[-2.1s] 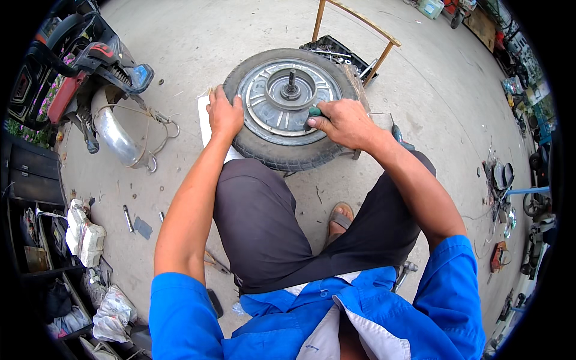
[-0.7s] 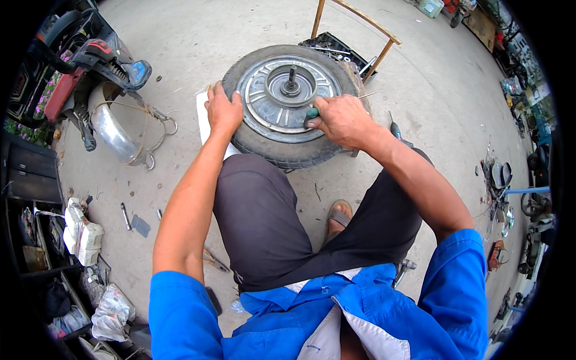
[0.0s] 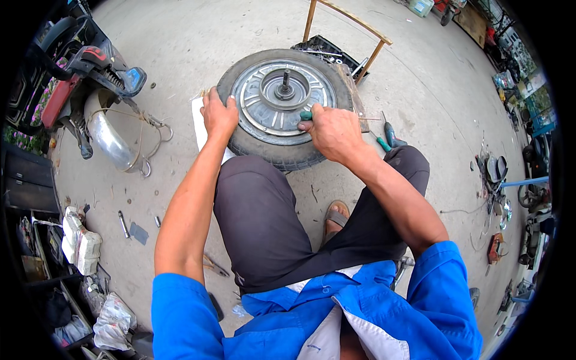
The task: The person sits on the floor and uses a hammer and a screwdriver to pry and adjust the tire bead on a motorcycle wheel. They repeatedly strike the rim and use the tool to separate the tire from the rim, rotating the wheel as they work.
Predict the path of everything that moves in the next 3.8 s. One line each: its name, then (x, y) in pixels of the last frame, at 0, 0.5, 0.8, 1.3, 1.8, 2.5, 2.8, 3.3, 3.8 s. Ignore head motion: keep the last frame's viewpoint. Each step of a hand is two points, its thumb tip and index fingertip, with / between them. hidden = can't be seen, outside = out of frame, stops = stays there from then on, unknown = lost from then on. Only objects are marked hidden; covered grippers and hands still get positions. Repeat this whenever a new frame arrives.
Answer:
green-handled screwdriver tool: (309, 115) (312, 112) (336, 74) (335, 70) (328, 70) (329, 70) (330, 69) (332, 68) (311, 53)
right hand: (302, 123)/(321, 122) (302, 124)/(317, 117) (325, 80)/(340, 85) (329, 74)/(338, 77) (326, 76)/(332, 73) (321, 72)/(336, 78) (322, 71)/(337, 79) (321, 69)/(336, 73) (301, 55)/(316, 58)

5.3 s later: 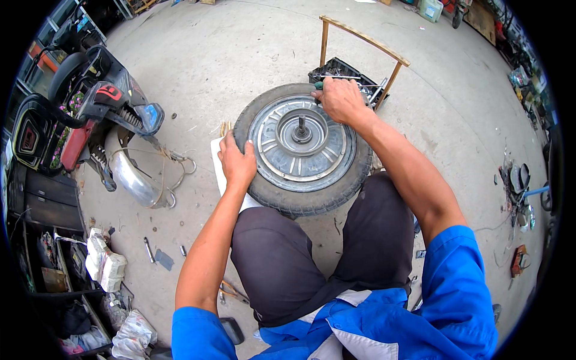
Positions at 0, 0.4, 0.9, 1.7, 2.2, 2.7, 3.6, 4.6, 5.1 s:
green-handled screwdriver tool: (320, 86) (321, 87) (303, 79) (291, 84) (283, 86) (289, 85) (289, 84) (265, 100) (262, 101)
right hand: (313, 93)/(330, 93) (312, 94)/(329, 91) (294, 84)/(310, 82) (284, 94)/(292, 87) (283, 97)/(290, 87) (282, 93)/(297, 89) (282, 91)/(299, 92) (263, 106)/(271, 104) (260, 113)/(271, 108)

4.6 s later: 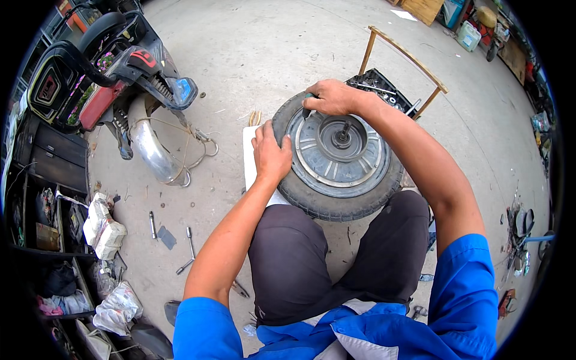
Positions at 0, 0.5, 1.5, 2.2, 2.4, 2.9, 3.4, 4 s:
green-handled screwdriver tool: (309, 97) (306, 97) (305, 98) (306, 85) (310, 120) (310, 147) (289, 146) (285, 161)
right hand: (307, 103)/(314, 103) (303, 109)/(313, 107) (295, 108)/(313, 107) (298, 88)/(313, 98) (302, 116)/(311, 133) (303, 130)/(308, 144) (283, 124)/(300, 141) (354, 93)/(359, 102)

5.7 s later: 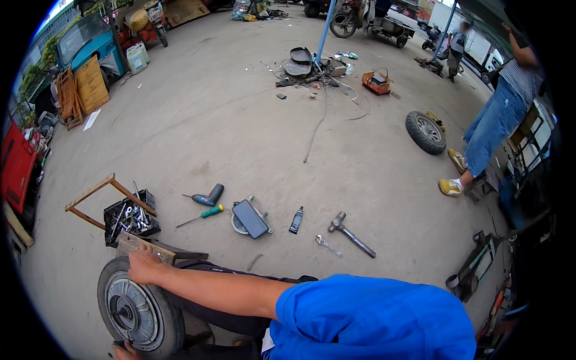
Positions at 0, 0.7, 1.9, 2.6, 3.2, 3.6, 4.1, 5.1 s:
motorcycle wheel with tire: (140, 308) (142, 310) (143, 310) (143, 309) (144, 310) (143, 308) (144, 307) (150, 302)
green-handled screwdriver tool: (120, 345) (122, 339) (135, 342) (138, 339) (141, 341) (141, 339) outside hidden
left hand: (126, 340)/(120, 341) (122, 334)/(127, 342) (140, 338)/(140, 343) (141, 336)/(144, 344) (147, 339)/(145, 345) (146, 337)/(145, 343) outside outside
right hand: (133, 272)/(137, 260) (138, 273)/(147, 260) (139, 271)/(146, 257) (139, 271)/(146, 257) (140, 272)/(147, 258) (140, 271)/(147, 255) (142, 263)/(150, 251) (124, 257)/(139, 244)

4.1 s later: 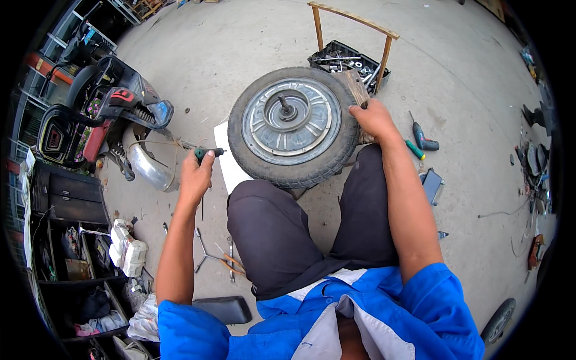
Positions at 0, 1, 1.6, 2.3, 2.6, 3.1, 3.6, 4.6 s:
motorcycle wheel with tire: (293, 126) (296, 127) (295, 128) (276, 76) (277, 80) (289, 96) (300, 129) (300, 128)
left hand: (212, 153)/(210, 160) (210, 156)/(215, 158) (226, 113)/(237, 125) (174, 103)/(195, 92) (180, 105)/(196, 101) (200, 102)/(209, 110) (223, 115)/(247, 118) (233, 122)/(236, 116)
right hand: (351, 107)/(363, 109) (334, 84)/(353, 93) (326, 91)/(345, 92) (377, 39)/(351, 43) (364, 46)/(354, 48) (362, 54)/(355, 59) (353, 85)/(345, 93) (345, 80)/(343, 81)

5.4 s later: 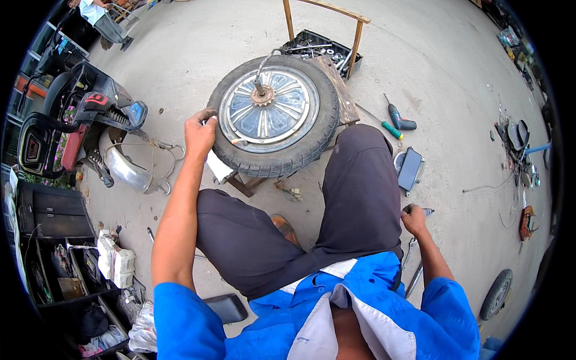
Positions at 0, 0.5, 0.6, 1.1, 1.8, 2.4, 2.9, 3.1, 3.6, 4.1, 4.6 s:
motorcycle wheel with tire: (272, 115) (260, 113) (261, 114) (268, 115) (273, 115) stops
metal ball-peen hammer: (415, 279) (415, 279) (415, 279) (419, 269) (427, 228) (317, 124) (296, 112) (296, 117) (289, 114) (265, 119) (253, 103)
left hand: (213, 118)/(214, 112) (200, 118)/(200, 110) (200, 118)/(200, 111) (208, 119)/(206, 114) (223, 115)/(208, 115) (236, 113)/(205, 112) stops
right hand: (403, 212)/(405, 214) (396, 256)/(400, 257) (404, 257)/(409, 258) (417, 271)/(421, 269) (425, 216)/(425, 221) (319, 109)/(327, 125) (295, 85)/(302, 104) (289, 97)/(299, 114) (291, 97)/(303, 117) (257, 107)/(278, 120) (246, 86)/(268, 108)

